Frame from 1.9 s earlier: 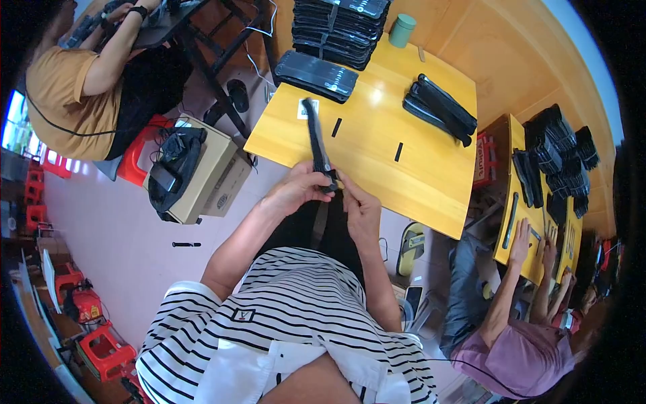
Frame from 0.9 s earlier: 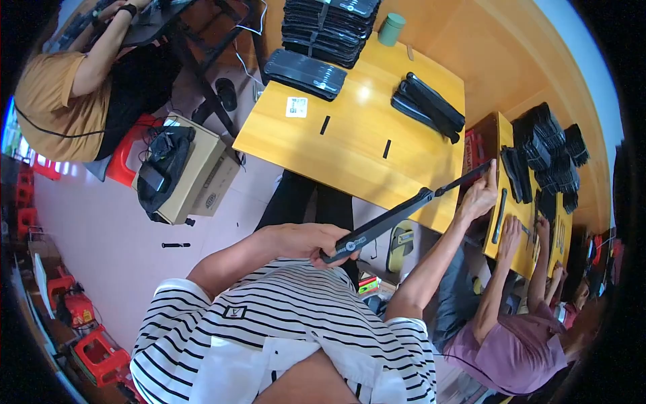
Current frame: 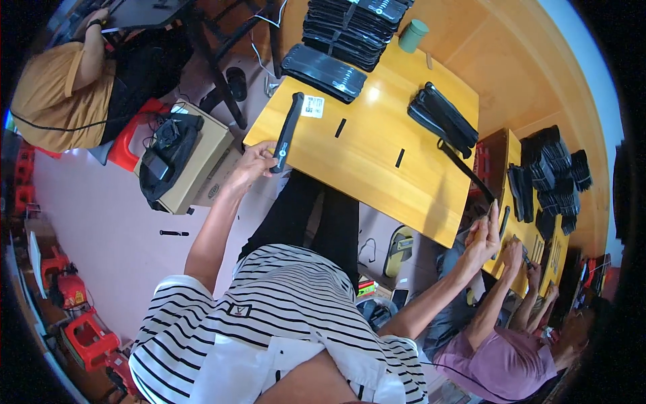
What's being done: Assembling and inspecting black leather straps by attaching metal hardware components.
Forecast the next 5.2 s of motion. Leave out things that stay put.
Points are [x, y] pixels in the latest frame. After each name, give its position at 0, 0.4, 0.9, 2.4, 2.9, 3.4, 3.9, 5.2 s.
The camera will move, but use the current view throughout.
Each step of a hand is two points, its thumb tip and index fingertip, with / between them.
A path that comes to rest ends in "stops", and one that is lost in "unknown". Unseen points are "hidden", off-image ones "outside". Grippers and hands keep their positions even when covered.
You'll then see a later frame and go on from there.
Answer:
black strap with logo: [468, 170] [462, 169] [367, 169] [371, 138] stops
left hand: [278, 162]/[278, 148] [264, 153]/[262, 147] [352, 177]/[365, 194] [340, 117]/[338, 120] [341, 117]/[336, 117] [341, 116]/[335, 115] [332, 115]/[326, 109] unknown
right hand: [485, 216]/[495, 201] [481, 218]/[491, 202] [407, 229]/[400, 207] [404, 158]/[404, 161] [404, 154]/[403, 160] [405, 154]/[408, 160] [434, 160]/[434, 156] unknown

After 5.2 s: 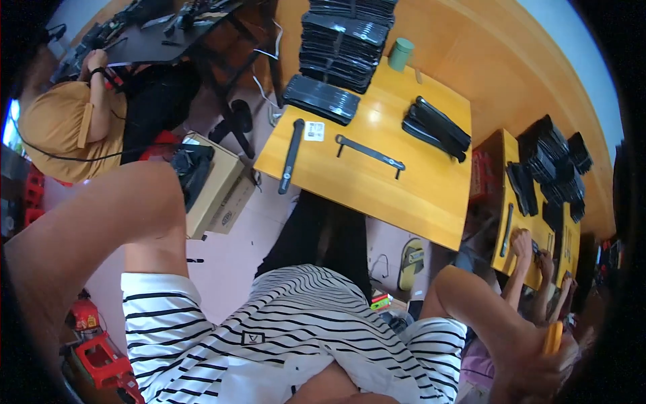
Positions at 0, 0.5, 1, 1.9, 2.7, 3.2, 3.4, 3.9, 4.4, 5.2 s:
bundle of black straps: [291, 156] [291, 156] [291, 156] [307, 171] [280, 151] [275, 174] [300, 211] [313, 224] [287, 169] [322, 205]
small yellow-handled screwdriver: hidden [549, 330] [434, 224] [338, 212] [333, 198] hidden hidden hidden hidden [345, 200]

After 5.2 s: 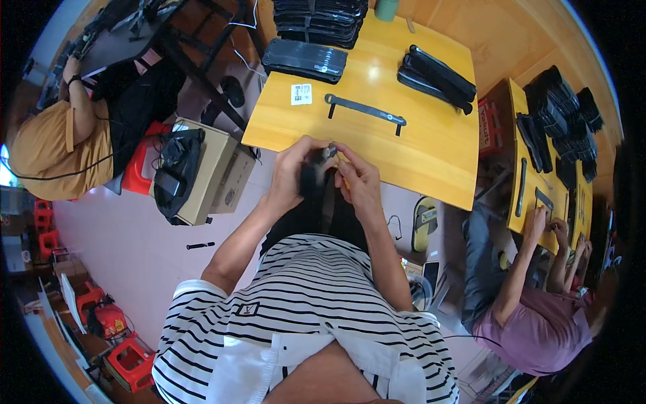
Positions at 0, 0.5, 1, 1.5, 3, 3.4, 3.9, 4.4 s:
bundle of black straps: [314, 172] [292, 110] [323, 120] [331, 125] [381, 185] [350, 232] [284, 131] [280, 114]
black strap with logo: hidden hidden hidden hidden hidden [479, 155] [472, 185] [446, 178]
small yellow-handled screwdriver: [338, 164] [346, 159] [349, 162] [366, 188] [427, 148] [523, 162] [514, 185] [502, 186]
left hand: [327, 158]/[323, 146] [316, 130]/[322, 127] [337, 143]/[340, 139] [334, 173]/[345, 155] [374, 206]/[364, 221] [323, 250]/[317, 256] [280, 150]/[275, 140] [272, 141]/[262, 137]
right hand: [341, 161]/[336, 144] [347, 164]/[340, 146] [355, 167]/[346, 148] [358, 176]/[343, 166] [417, 143]/[415, 147] [513, 146]/[513, 152] [505, 170]/[504, 173] [483, 175]/[482, 174]

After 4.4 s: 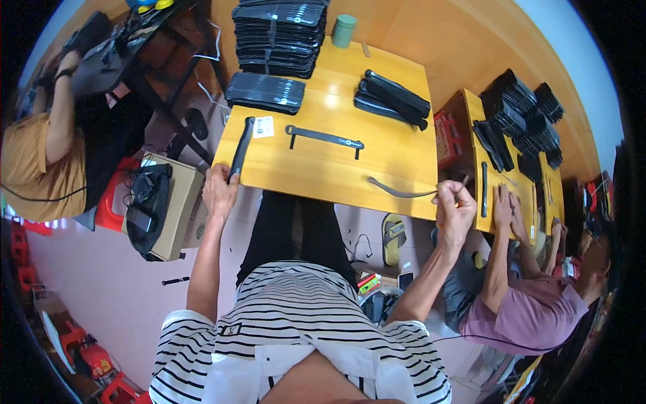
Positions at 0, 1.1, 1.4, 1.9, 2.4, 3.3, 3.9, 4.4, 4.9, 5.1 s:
black strap with logo: [404, 193] [320, 200] [321, 159] [321, 143] stops
small yellow-handled screwdriver: [459, 192] [369, 196] [378, 167] [376, 150] stops
left hand: [236, 176]/[226, 172] [285, 193]/[288, 194] [285, 149]/[284, 152] [289, 133]/[288, 136] stops
right hand: [440, 185]/[438, 184] [362, 205]/[359, 197] [360, 170]/[361, 169] [363, 151]/[364, 151] [365, 152]/[369, 147] stops

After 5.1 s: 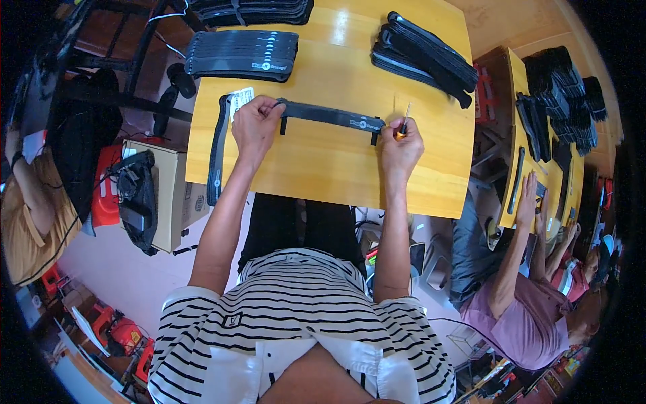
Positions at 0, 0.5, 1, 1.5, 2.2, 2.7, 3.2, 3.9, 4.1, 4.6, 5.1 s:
bundle of black straps: [216, 149] [216, 149] [216, 149] [216, 149] [216, 149] [219, 153] [240, 174] [176, 208] [172, 210] [172, 217] [173, 217]
small yellow-handled screwdriver: [404, 127] [401, 124] [409, 127] [404, 130] [398, 135] [405, 175] [294, 215] [270, 230] [265, 231] [269, 234] [274, 237]
left hand: [282, 105]/[275, 105] [281, 103]/[270, 103] [267, 100]/[267, 98] [318, 137]/[310, 99] [295, 131]/[270, 102] [229, 161]/[218, 153] [263, 178]/[256, 166] [225, 207]/[226, 192] [229, 210]/[226, 196] [234, 215]/[227, 199] [235, 215]/[227, 200]
right hand: [389, 125]/[393, 127] [391, 123]/[393, 123] [395, 127]/[394, 123] [355, 136]/[367, 117] [387, 140]/[399, 127] [393, 175]/[395, 168] [275, 218]/[284, 199] [276, 236]/[262, 207] [274, 238]/[258, 208] [282, 231]/[269, 204] [281, 241]/[266, 216]

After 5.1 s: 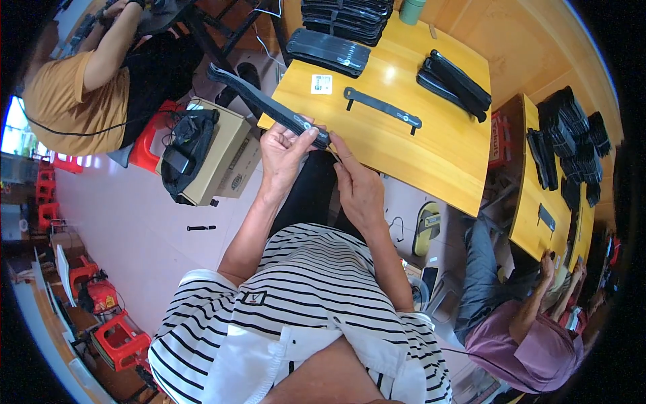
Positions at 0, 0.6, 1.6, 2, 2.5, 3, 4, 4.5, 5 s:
bundle of black straps: [270, 106] [284, 115] [273, 110] [273, 126] [285, 111] [312, 108] [331, 122] [351, 138] [366, 151]
small yellow-handled screwdriver: [336, 158] [343, 162] [340, 160] [341, 156] [350, 154] [352, 157] [350, 166] [371, 182] [378, 185]
left hand: [312, 130]/[310, 118] [325, 141]/[320, 125] [321, 135]/[318, 125] [330, 142]/[324, 128] [333, 137]/[330, 127] [329, 128]/[338, 132] [341, 161]/[347, 155] [350, 182]/[360, 173] [361, 179]/[364, 185]
right hand: [338, 166]/[338, 133] [342, 162]/[343, 135] [342, 166]/[340, 135] [345, 163]/[346, 133] [350, 160]/[347, 135] [357, 166]/[348, 143] [355, 175]/[344, 158] [357, 179]/[360, 177] [365, 173]/[368, 171]

